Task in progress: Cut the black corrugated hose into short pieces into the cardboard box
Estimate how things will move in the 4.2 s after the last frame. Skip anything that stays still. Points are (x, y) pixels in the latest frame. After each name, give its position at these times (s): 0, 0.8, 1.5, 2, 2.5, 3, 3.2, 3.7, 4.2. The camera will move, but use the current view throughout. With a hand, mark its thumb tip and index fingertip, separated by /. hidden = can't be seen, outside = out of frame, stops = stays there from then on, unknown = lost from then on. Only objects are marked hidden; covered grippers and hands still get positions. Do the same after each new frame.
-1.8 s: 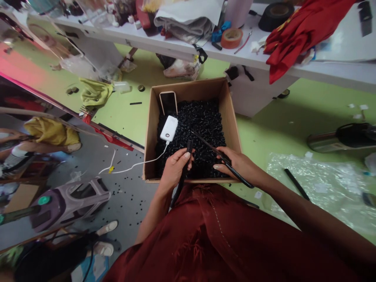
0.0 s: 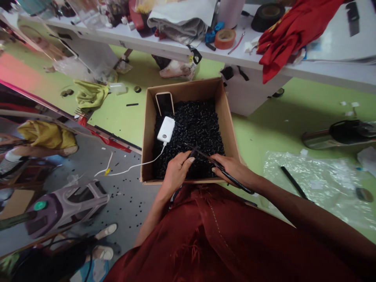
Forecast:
large black-handled scissors: (220, 166) (215, 164) (216, 153) (217, 151) (214, 153) (214, 158) stops
black corrugated hose: (183, 174) (179, 172) (177, 172) (175, 172) (177, 167) (181, 164) stops
left hand: (193, 158)/(197, 154) (191, 155)/(191, 164) (185, 151)/(186, 149) (182, 147)/(182, 144) (185, 146)/(188, 141) (190, 147)/(194, 143) (192, 148)/(194, 144) (193, 148)/(196, 146) (194, 149)/(194, 143)
right hand: (214, 169)/(209, 165) (215, 165)/(212, 165) (211, 158)/(209, 155) (210, 158)/(211, 149) (209, 159)/(207, 150) (206, 165)/(205, 151) (206, 164)/(204, 150) (208, 162)/(205, 155) (213, 162)/(207, 158)

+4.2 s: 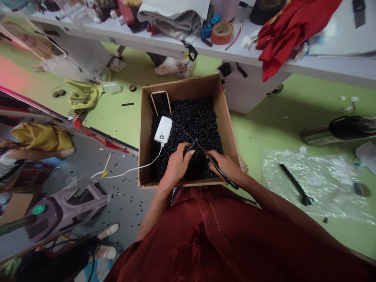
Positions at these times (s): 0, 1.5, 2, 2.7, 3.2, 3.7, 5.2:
large black-handled scissors: (211, 160) (216, 157) (214, 162) (215, 163) (212, 162) (211, 161) (215, 153)
left hand: (192, 151)/(192, 145) (182, 156)/(183, 141) (186, 158)/(187, 147) (188, 160)/(190, 149) (188, 160)/(190, 149) (189, 158)/(189, 149) (191, 158)/(190, 152)
right hand: (211, 164)/(206, 159) (211, 162)/(207, 155) (209, 170)/(204, 158) (208, 167)/(202, 156) (212, 167)/(205, 163) (211, 166)/(207, 164) (212, 160)/(208, 151)

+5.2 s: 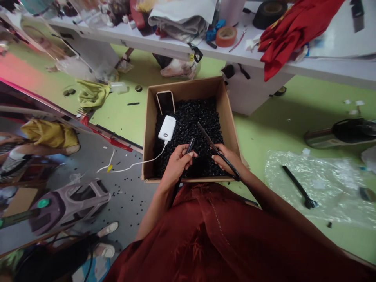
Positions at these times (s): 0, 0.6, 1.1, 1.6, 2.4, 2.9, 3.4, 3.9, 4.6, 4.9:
left hand: (194, 153)/(193, 147) (197, 143)/(198, 136) (198, 147)/(200, 136) (195, 143)/(191, 141) (193, 144)/(197, 142) (194, 144)/(197, 141) (197, 145)/(200, 143) stops
right hand: (214, 157)/(211, 149) (212, 157)/(210, 150) (212, 152)/(210, 152) (210, 153)/(209, 150) (207, 158)/(208, 146) (206, 160)/(206, 147) (206, 160)/(204, 147) (210, 158)/(205, 152) (213, 160)/(208, 157) (213, 158)/(209, 155)

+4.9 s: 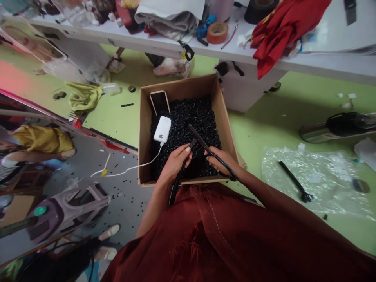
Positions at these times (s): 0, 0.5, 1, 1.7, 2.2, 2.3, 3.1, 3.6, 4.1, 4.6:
black corrugated hose: (180, 170) (170, 167) (176, 165) (178, 165) (179, 165) (179, 165) (174, 165) (174, 168) (178, 167) (179, 169)
left hand: (192, 148)/(194, 145) (178, 148)/(177, 131) (187, 143)/(188, 136) (189, 144)/(192, 137) (192, 146)/(194, 138) (192, 146)/(194, 139) (188, 146)/(189, 136) (186, 143)/(187, 140) (188, 141)/(191, 140) (193, 144)/(195, 143)
right hand: (210, 159)/(205, 156) (209, 155)/(207, 151) (208, 152)/(206, 147) (201, 162)/(200, 152) (203, 159)/(201, 154) (204, 158)/(203, 155) (208, 155)/(206, 154) (206, 156)/(203, 150) (202, 160)/(202, 146) (202, 159)/(202, 147)

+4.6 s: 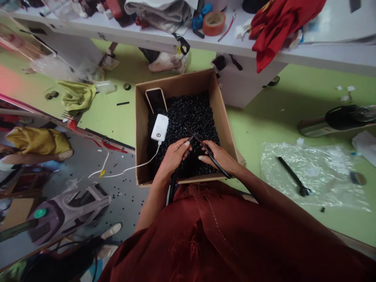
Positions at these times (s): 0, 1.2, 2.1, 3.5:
large black-handled scissors: (209, 154) (210, 149) (211, 145) (206, 133)
black corrugated hose: (177, 168) (177, 168) (171, 163) (185, 171)
left hand: (191, 143)/(193, 142) (189, 142)/(191, 139) (182, 139)/(183, 132) (190, 185)/(192, 174)
right hand: (201, 157)/(201, 145) (208, 153)/(204, 150) (207, 152)/(205, 148) (192, 147)/(194, 134)

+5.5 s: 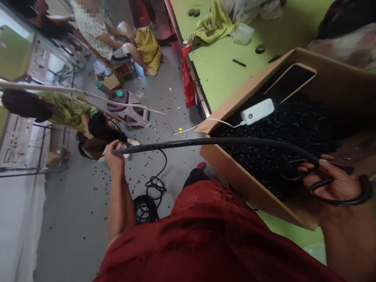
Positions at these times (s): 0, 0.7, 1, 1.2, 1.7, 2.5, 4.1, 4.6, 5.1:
large black-handled scissors: (335, 174) (334, 165) (345, 167) (342, 169) (321, 167) (320, 165) (287, 143) (292, 144) (328, 147)
black corrugated hose: (211, 141) (235, 155) (251, 158) (260, 159) (275, 129) (266, 141) hidden hidden (267, 149)
left hand: (120, 144)/(118, 141) (234, 168)/(243, 169) (296, 169)/(296, 153) (289, 165)/(292, 166) (352, 100)/(357, 102) (329, 120)/(317, 125) unknown
right hand: (313, 163)/(325, 158) (302, 164)/(315, 158) (308, 163)/(319, 156) (309, 163)/(319, 158) (316, 158)/(297, 167) (300, 161)/(309, 156) (293, 143)/(311, 127) (304, 149)/(313, 129) (343, 153)/(357, 127)

